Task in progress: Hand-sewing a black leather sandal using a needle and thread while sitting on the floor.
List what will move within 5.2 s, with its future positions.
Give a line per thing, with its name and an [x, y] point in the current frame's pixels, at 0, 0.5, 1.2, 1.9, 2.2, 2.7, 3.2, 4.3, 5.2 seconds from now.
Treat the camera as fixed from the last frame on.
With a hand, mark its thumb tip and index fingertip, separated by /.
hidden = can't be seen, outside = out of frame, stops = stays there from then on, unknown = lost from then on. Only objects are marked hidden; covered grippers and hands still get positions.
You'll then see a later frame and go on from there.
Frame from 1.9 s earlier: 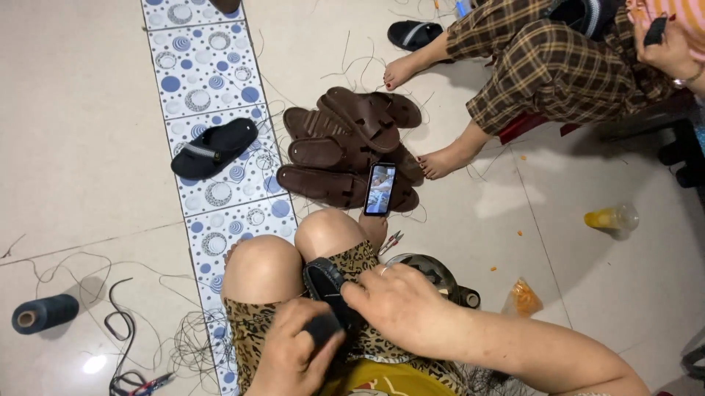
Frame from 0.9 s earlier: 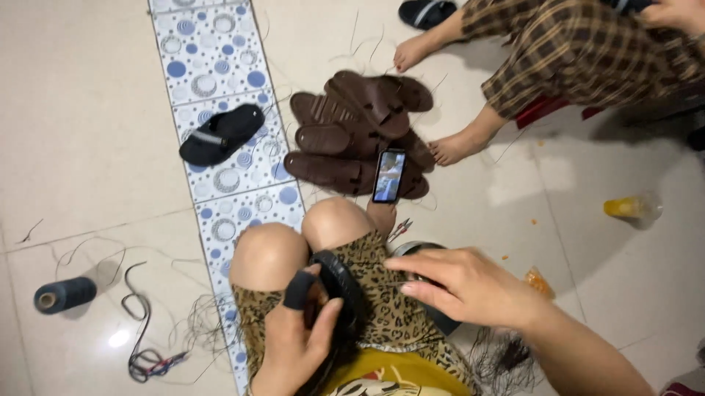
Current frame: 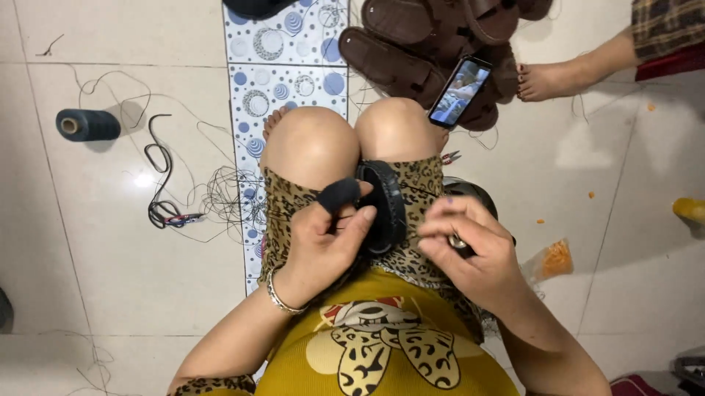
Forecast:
black sandal with studded strap: [381, 209] [385, 209] [393, 220] [376, 212] [376, 212] [376, 212] [376, 212] [383, 207] [372, 208]
metal-handled sewing awl: [457, 241] [466, 233] [468, 240] hidden hidden hidden [437, 218] [419, 218] [466, 246]
dark sewing thread: [413, 228] [419, 226] [424, 249] [523, 186] [317, 224] [430, 230] [299, 211] [395, 244] [422, 240]
left hand: [369, 211]/[366, 189] [368, 207]/[368, 185] [369, 207]/[377, 195] [356, 266]/[351, 276] [197, 176]/[231, 177] [410, 231]/[400, 211] [210, 185]/[193, 181] [381, 273]/[395, 251] [414, 240]/[403, 199]
right hand: [423, 242]/[422, 224] [430, 223]/[427, 228] [450, 248]/[452, 273] [655, 136]/[641, 143] [429, 244]/[422, 242] [462, 217]/[447, 240] [466, 245]/[437, 217] [434, 220]/[425, 193] [438, 256]/[435, 239]

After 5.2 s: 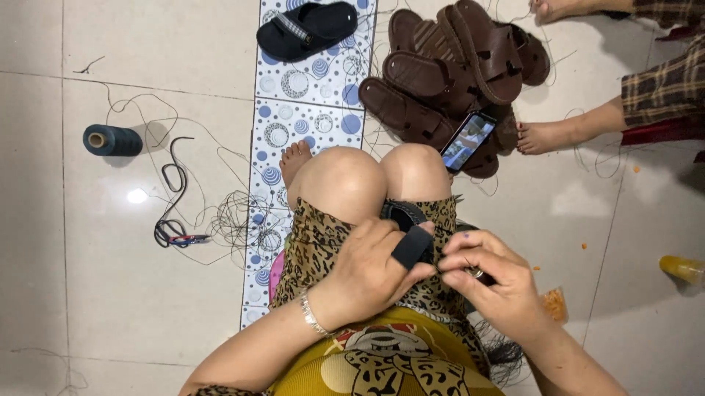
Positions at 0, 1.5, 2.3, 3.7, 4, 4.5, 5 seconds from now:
black sandal with studded strap: [405, 229] [409, 262] [408, 249] [408, 249] [408, 249] [425, 245] [415, 239]
metal-handled sewing awl: [476, 274] [469, 290] [690, 207] hidden hidden [460, 242] [438, 252]
dark sewing thread: [436, 265] [433, 273] [541, 229] [301, 229] hidden hidden hidden
left hand: [433, 263]/[424, 224] [380, 264]/[388, 236] [360, 304]/[357, 308] [198, 183]/[198, 198] [397, 239]/[372, 197] [445, 266]/[414, 231] [413, 298]/[422, 275]
right hand: [449, 282]/[446, 265] [439, 277]/[441, 282] [665, 187]/[678, 181] [484, 276]/[469, 237] [468, 272]/[442, 246] [484, 264]/[459, 229] [455, 260]/[445, 232]

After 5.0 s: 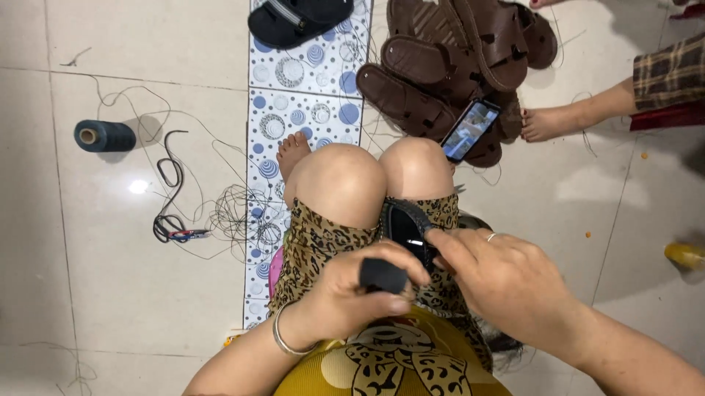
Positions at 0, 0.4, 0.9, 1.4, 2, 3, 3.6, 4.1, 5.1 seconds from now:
black sandal with studded strap: [408, 236] [413, 245] [396, 249] [407, 265] [396, 246] [396, 246] [396, 246] [396, 246] [405, 244]
metal-handled sewing awl: [432, 249] [491, 262] [489, 276] [487, 293] [699, 186] hidden [487, 209] [473, 219] [443, 238]
dark sewing thread: hidden [439, 250] [459, 273] [448, 295] [533, 218] hidden [336, 227] [286, 226] hidden
left hand: [406, 298]/[414, 275] [413, 260]/[418, 244] [390, 235]/[394, 217] [380, 246]/[386, 233] [349, 287]/[333, 302] [344, 287]/[352, 293] [211, 171]/[231, 185] [90, 181]/[133, 195] [421, 254]/[409, 233]
right hand: [450, 257]/[438, 228] [510, 295]/[468, 253] [545, 290]/[556, 322] [468, 292]/[475, 311] [676, 160]/[679, 165] [564, 207]/[586, 184] [474, 200]/[464, 236] [496, 253]/[475, 207] [449, 248]/[450, 229]

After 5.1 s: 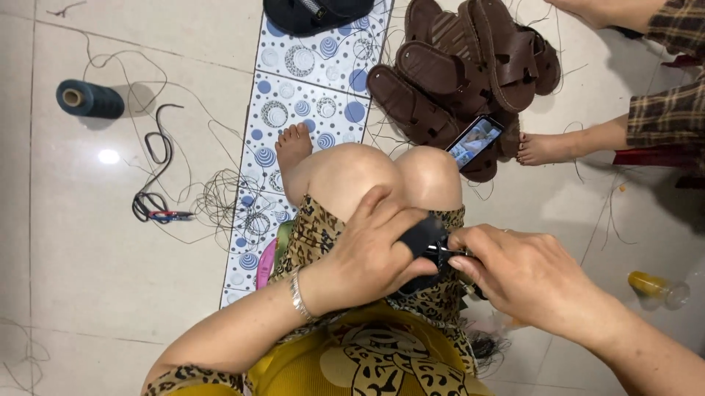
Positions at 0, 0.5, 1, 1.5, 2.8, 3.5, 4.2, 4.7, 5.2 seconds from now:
black sandal with studded strap: [423, 255] [432, 251] [422, 260] [391, 256] hidden [413, 222] [416, 221] [429, 223] [425, 223]
metal-handled sewing awl: [455, 252] [486, 262] [499, 262] hidden hidden hidden [475, 259] [483, 254] [442, 255]
dark sewing thread: hidden hidden [460, 261] hidden hidden hidden [413, 242] [428, 241] [433, 248]
left hand: [438, 266]/[426, 244] [427, 271]/[424, 272] [417, 248]/[432, 228] [351, 293]/[355, 273] [374, 273]/[391, 254] [201, 186]/[234, 210] [420, 267]/[411, 199] [434, 255]/[433, 195] [427, 264]/[416, 233]
right hand: [461, 263]/[464, 244] [492, 280]/[468, 246] [485, 266]/[481, 277] [400, 293]/[399, 285] [404, 318]/[399, 313] [409, 214]/[443, 203] [466, 275]/[450, 248] [498, 276]/[463, 236] [451, 259]/[454, 248]

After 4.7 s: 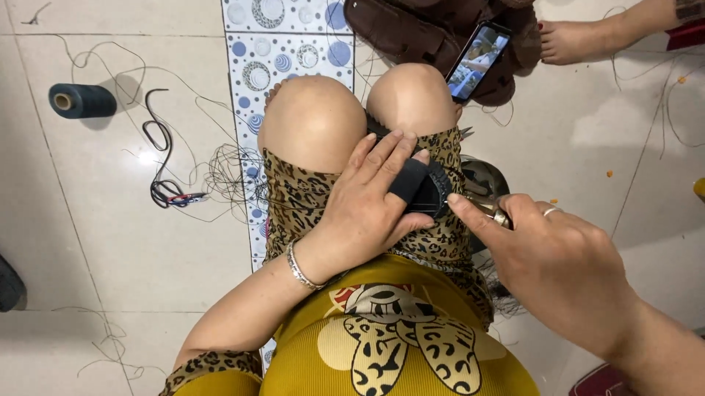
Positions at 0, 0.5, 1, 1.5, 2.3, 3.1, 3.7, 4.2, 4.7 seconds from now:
black sandal with studded strap: [421, 187] [410, 190] [397, 188] [400, 194] [399, 196] [399, 196] [411, 200] [401, 196] [391, 191]
metal-handled sewing awl: [491, 212] [437, 223] [437, 218] hidden hidden [529, 219] [494, 222] [448, 220] [489, 228]
dark sewing thread: [424, 207] [429, 215] [433, 224] [439, 233] hidden hidden hidden hidden hidden
left hand: [433, 222]/[422, 153] [422, 235]/[402, 203] [409, 240]/[421, 210] [390, 203]/[400, 182] [303, 236]/[342, 242] [279, 195]/[285, 171] [431, 237]/[396, 210] [393, 234]/[386, 229] [417, 238]/[440, 212]
right hand: [513, 235]/[464, 195] [449, 225]/[450, 213] [466, 235]/[454, 203] [462, 269]/[480, 288] [464, 223]/[463, 180] [508, 232]/[520, 165] [518, 244]/[460, 208] [457, 227]/[448, 192] [561, 270]/[514, 224]

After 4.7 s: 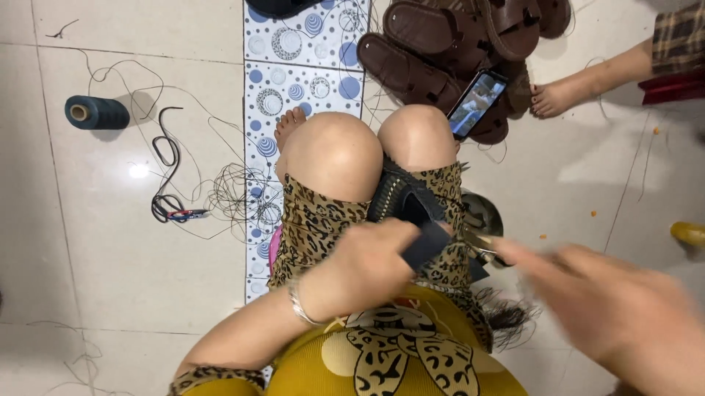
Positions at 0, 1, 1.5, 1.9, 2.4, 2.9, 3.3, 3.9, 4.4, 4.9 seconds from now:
black sandal with studded strap: [403, 204] [410, 199] [407, 209] [407, 209] [407, 209] [404, 210] [407, 223] [397, 177] stops
metal-handled sewing awl: [485, 245] [520, 220] [646, 212] outside [476, 258] [483, 257] [491, 256] [442, 246] [470, 290] [486, 246]
dark sewing thread: hidden [482, 212] [422, 260] [589, 206] [439, 249] [454, 225] hidden hidden hidden hidden
left hand: [422, 250]/[445, 225] [457, 233]/[446, 232] [414, 285]/[428, 275] [212, 179]/[209, 165] [434, 317]/[439, 236] [399, 229]/[367, 240] [262, 212]/[256, 228] [415, 268]/[414, 237] [444, 271]/[401, 259] [340, 223]/[332, 236]
right hand: [548, 286]/[508, 242] [504, 221]/[485, 233] [431, 267]/[414, 250] outside [446, 255]/[440, 246] [479, 207]/[467, 228] [445, 251]/[456, 193] [429, 223]/[442, 198] [446, 274]/[446, 239] [485, 260]/[474, 217]

